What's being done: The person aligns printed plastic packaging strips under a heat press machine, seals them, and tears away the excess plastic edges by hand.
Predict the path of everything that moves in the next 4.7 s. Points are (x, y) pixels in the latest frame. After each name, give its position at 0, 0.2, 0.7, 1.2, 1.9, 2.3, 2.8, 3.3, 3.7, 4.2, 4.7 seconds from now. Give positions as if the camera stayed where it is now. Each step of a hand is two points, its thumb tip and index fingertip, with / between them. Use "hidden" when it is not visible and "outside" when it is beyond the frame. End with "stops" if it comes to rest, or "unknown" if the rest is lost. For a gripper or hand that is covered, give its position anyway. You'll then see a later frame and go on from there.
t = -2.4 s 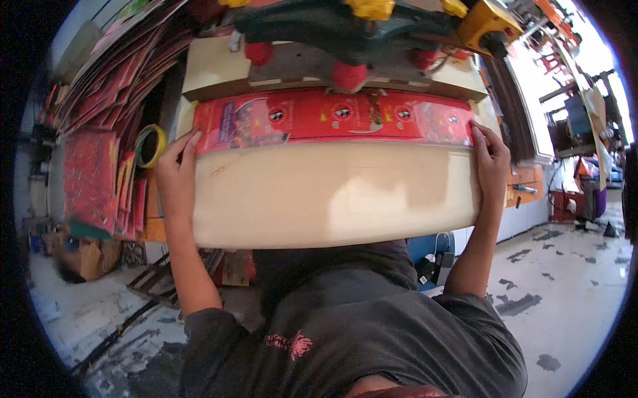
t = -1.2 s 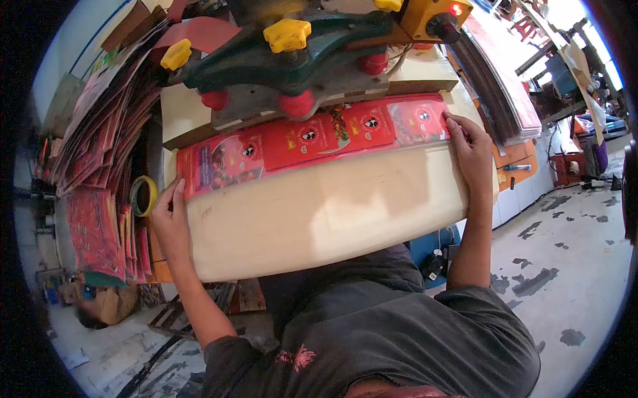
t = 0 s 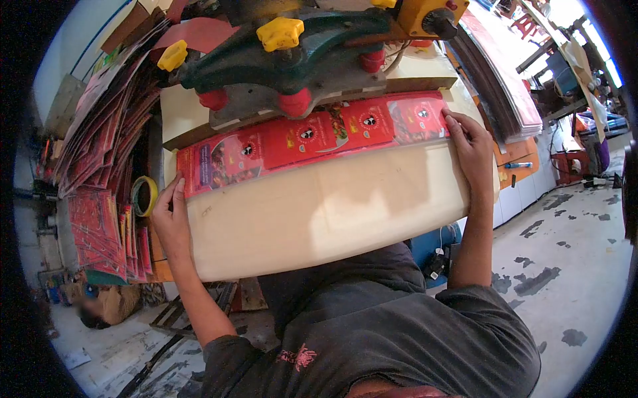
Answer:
red printed plastic packaging strip: (310, 137) (310, 138) (309, 135) (310, 136) (324, 151) (330, 184) (351, 230) (336, 267) (320, 295) (333, 306) (336, 311)
left hand: (180, 184)/(177, 176) (179, 184)/(176, 177) (180, 184)/(177, 177) (177, 183)/(175, 173) (184, 202)/(181, 195) (192, 255)/(194, 255) (285, 250)/(254, 196) (306, 257)/(301, 252) (308, 257)/(294, 247) (347, 308)/(311, 281) (347, 327)/(314, 304)
right hand: (451, 120)/(448, 112) (451, 120)/(448, 113) (450, 119)/(448, 115) (454, 118)/(457, 99) (478, 122)/(473, 106) (475, 131)/(475, 102) (495, 197)/(490, 125) (441, 202)/(426, 156) (389, 252)/(378, 198) (379, 297)/(368, 248) (392, 299)/(380, 263)

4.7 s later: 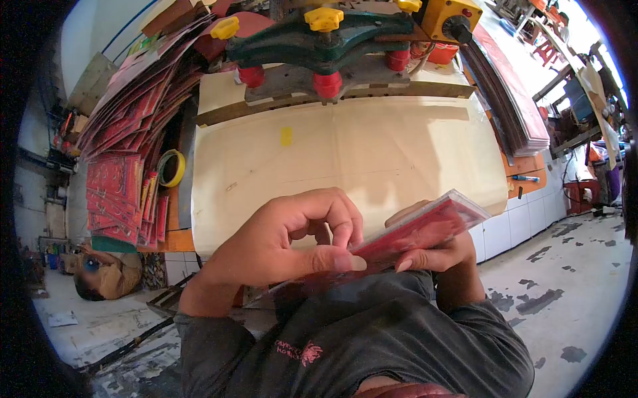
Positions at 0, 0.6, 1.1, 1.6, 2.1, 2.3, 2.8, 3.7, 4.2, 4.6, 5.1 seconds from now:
red printed plastic packaging strip: (347, 269) (359, 273) (360, 268) (412, 223) (468, 225) (487, 220) (463, 203) (371, 179) (189, 174) (180, 203) (183, 209)
left hand: (359, 274)/(330, 250) (353, 300)/(326, 278) (346, 301)/(314, 280) (120, 200)/(138, 202) (87, 251)/(94, 257) (92, 265)/(100, 271) (110, 226)/(90, 215) (331, 234)/(332, 223) (236, 240)/(227, 206) (198, 233)/(195, 201) (192, 234)/(198, 205)
right hand: (399, 271)/(391, 235) (398, 282)/(374, 257) (392, 278)/(364, 256) (485, 212)/(473, 190) (576, 186)/(570, 169) (580, 194)/(576, 179) (558, 158)/(553, 141) (416, 160)/(398, 137) (349, 243)/(339, 221) (368, 250)/(359, 234) (370, 244)/(364, 234)

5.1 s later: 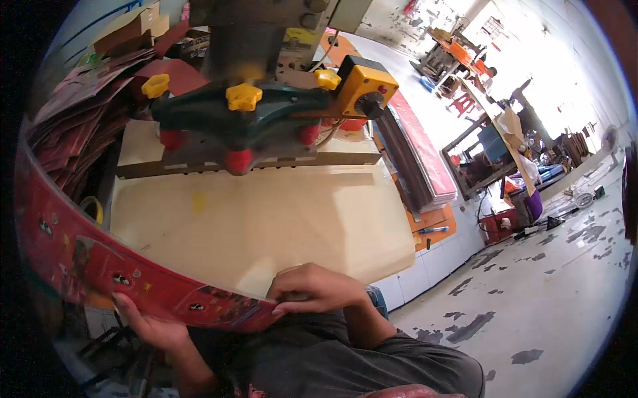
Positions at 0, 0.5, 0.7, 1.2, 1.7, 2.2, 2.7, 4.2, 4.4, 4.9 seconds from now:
red printed plastic packaging strip: (105, 271) (99, 258) (125, 275) (238, 257) (246, 251) (254, 251) (251, 252) (247, 237) (241, 245) (244, 203)
left hand: (114, 296)/(116, 265) (103, 287)/(101, 259) (78, 284)/(78, 260) (85, 280)/(77, 260) (102, 271)/(99, 267) (94, 263)/(94, 258) (103, 252)/(105, 258) (117, 227)/(119, 218) (115, 246)/(104, 220) (130, 205)/(129, 193)
right hand: (281, 310)/(275, 301) (286, 307)/(283, 298) (325, 288)/(326, 286) (415, 210)/(402, 210) (398, 225)/(397, 220) (401, 230)/(397, 222) (402, 220)/(395, 214) (395, 203)/(385, 205) (391, 217)/(390, 204) (368, 191)/(366, 182)

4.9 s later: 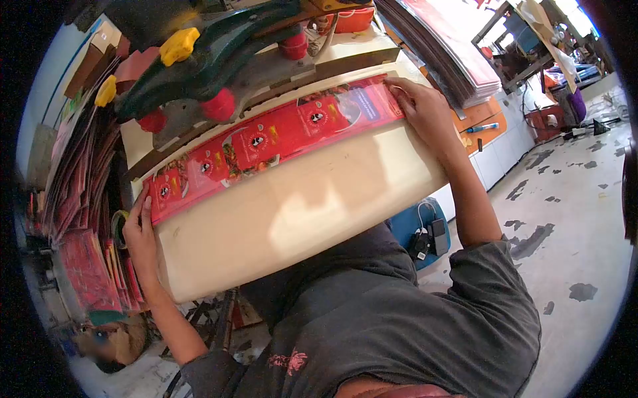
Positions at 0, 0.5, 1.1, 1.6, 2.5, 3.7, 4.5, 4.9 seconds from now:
left hand: (147, 199)/(145, 188) (147, 197)/(145, 191) (147, 199)/(145, 191) (146, 199)/(145, 192) (145, 201)/(143, 193) (159, 215)/(150, 204) (162, 220)/(149, 202) (164, 220)/(151, 202)

